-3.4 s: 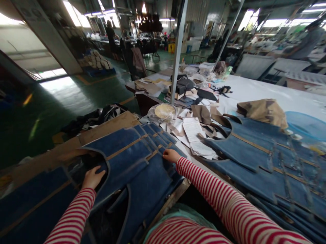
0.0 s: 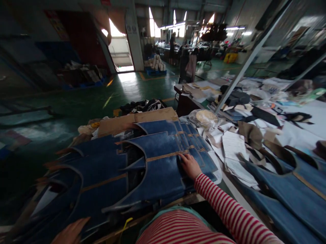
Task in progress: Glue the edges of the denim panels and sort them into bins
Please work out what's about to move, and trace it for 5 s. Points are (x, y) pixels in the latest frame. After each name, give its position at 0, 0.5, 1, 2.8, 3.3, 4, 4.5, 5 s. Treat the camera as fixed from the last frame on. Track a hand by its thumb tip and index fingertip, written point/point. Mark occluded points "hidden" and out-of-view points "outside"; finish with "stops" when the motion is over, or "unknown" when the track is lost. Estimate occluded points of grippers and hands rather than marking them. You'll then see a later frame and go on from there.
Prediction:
blue denim panel with tan stripe: (102, 183) (128, 158) (158, 131) (153, 127) stops
blue denim panel with tan stripe: hidden (106, 157) (106, 157) (93, 184) (118, 173) (162, 153) (159, 158) (154, 160)
right hand: (183, 163)/(179, 155) (183, 164)/(177, 158) (183, 164)/(177, 157) (166, 157)/(165, 154) (167, 156)/(166, 154) (171, 159)/(167, 154) (171, 156)/(168, 155) (170, 156)/(171, 157)

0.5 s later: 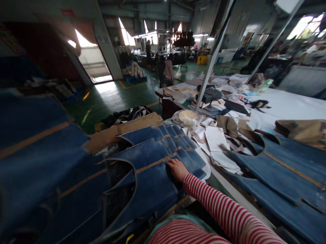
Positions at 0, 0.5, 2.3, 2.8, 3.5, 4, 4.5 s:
blue denim panel with tan stripe: (113, 176) (139, 141) (133, 138) stops
blue denim panel with tan stripe: (83, 184) (83, 184) (68, 222) (99, 199) (145, 164) (141, 171) (134, 175)
right hand: (171, 168)/(165, 163) (172, 168)/(166, 163) (154, 165)/(153, 162) (155, 163)/(154, 161) (159, 166)/(156, 162) (160, 163)/(156, 162) (158, 163)/(160, 163)

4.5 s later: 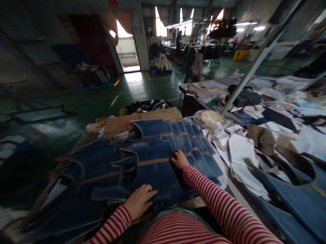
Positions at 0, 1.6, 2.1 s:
blue denim panel with tan stripe: (100, 178) hidden (146, 136)

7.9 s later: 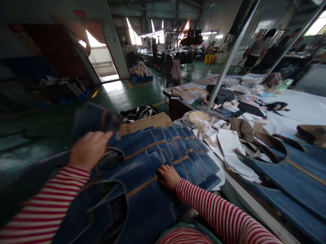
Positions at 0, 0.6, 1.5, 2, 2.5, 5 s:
blue denim panel with tan stripe: hidden hidden (88, 233) (102, 199) (116, 168) (126, 189)
right hand: (160, 181)/(158, 172) (159, 181)/(157, 171) (148, 181)/(146, 171) stops

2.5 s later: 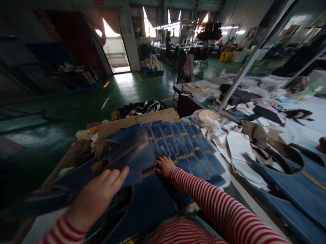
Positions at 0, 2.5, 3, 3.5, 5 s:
blue denim panel with tan stripe: (125, 155) (132, 175) (132, 175) (132, 175) hidden

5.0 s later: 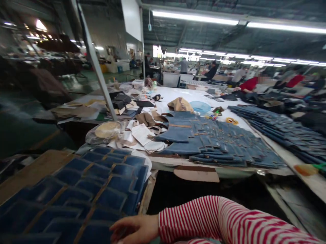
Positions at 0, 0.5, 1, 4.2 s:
glue bottle with green nozzle: (305, 169) (305, 169) (305, 169) (255, 139)

